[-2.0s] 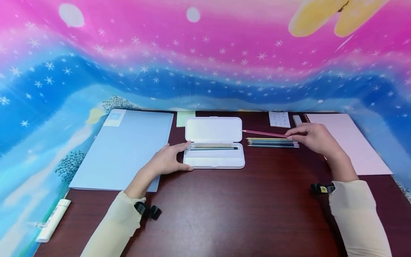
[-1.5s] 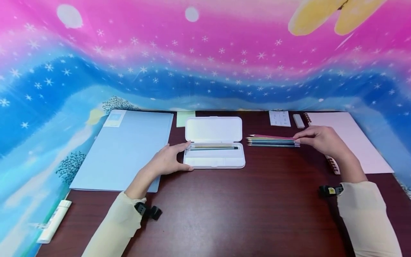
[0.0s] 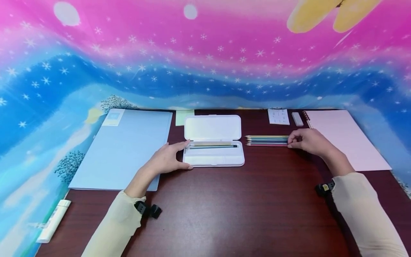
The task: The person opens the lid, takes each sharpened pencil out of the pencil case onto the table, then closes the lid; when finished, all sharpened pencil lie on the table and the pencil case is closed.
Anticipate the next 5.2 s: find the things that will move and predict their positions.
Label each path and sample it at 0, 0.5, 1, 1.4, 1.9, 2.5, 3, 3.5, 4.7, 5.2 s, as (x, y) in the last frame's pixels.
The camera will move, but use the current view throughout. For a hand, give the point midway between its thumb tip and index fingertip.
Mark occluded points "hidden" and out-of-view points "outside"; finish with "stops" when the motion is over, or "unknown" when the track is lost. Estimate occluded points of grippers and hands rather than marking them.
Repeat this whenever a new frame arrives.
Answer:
dark green pencil: (213, 147) (213, 147) (213, 147) (213, 148) (213, 149) (230, 140) (252, 137) (272, 140) (272, 148) (272, 148)
right hand: (284, 144) (260, 139) (230, 145) (227, 148) (228, 148) (249, 137) (271, 135) (290, 139) (287, 146) (287, 147)

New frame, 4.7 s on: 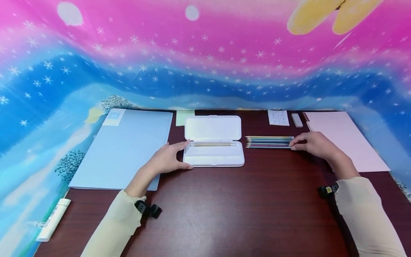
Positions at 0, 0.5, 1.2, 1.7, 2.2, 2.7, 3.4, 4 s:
dark green pencil: (272, 148) (272, 148) (281, 149) stops
right hand: (286, 147) (287, 147) (260, 139) (227, 146) (224, 149) (224, 148) (224, 148) (230, 147)

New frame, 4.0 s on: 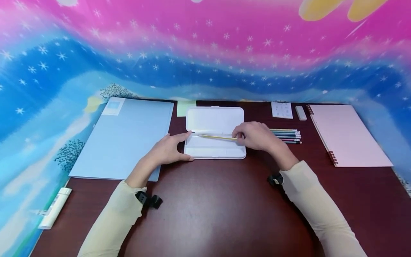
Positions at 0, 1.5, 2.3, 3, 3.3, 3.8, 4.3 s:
yellow pencil: (220, 138) (277, 143) (275, 144) (278, 147) stops
white pencil case: (215, 133) (215, 133) (215, 133) (215, 133) (215, 133) (215, 137) (215, 145)
right hand: (232, 140) (292, 141) (286, 142) (266, 122) (245, 111) (234, 114) (230, 149)

